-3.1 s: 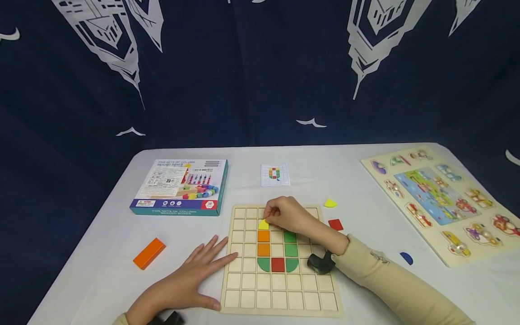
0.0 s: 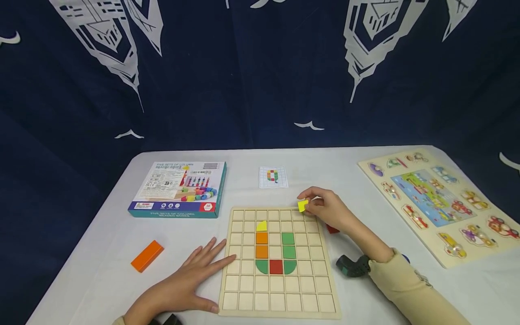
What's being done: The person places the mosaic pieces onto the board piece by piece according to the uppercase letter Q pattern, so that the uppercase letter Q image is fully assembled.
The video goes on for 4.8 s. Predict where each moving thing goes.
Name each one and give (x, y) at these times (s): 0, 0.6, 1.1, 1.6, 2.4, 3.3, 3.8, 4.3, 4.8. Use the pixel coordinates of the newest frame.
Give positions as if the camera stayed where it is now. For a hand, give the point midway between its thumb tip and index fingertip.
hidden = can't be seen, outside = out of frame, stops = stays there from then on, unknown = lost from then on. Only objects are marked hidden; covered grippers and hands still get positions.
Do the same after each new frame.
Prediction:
yellow quarter-circle mosaic piece: (303, 206) (287, 221) (286, 226) stops
red square mosaic piece: (332, 229) (332, 229) (332, 229) (332, 229) (333, 227) (277, 218) (274, 225) stops
right hand: (308, 204) (292, 215) (291, 221) (310, 202) (341, 228) (286, 214) (283, 220) (350, 218) (405, 251)

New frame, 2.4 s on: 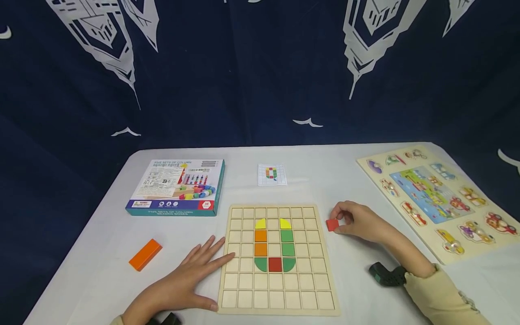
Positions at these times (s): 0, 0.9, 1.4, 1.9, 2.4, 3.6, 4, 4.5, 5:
red square mosaic piece: (332, 225) (276, 216) (273, 223) stops
blue semicircle mosaic piece: (402, 256) (402, 256) (402, 256) (402, 256) (401, 254) (347, 233) (304, 252) (290, 277) (288, 276)
right hand: (340, 226) (285, 211) (282, 218) (349, 216) (403, 248) (354, 233) (311, 254) (298, 279) (296, 281)

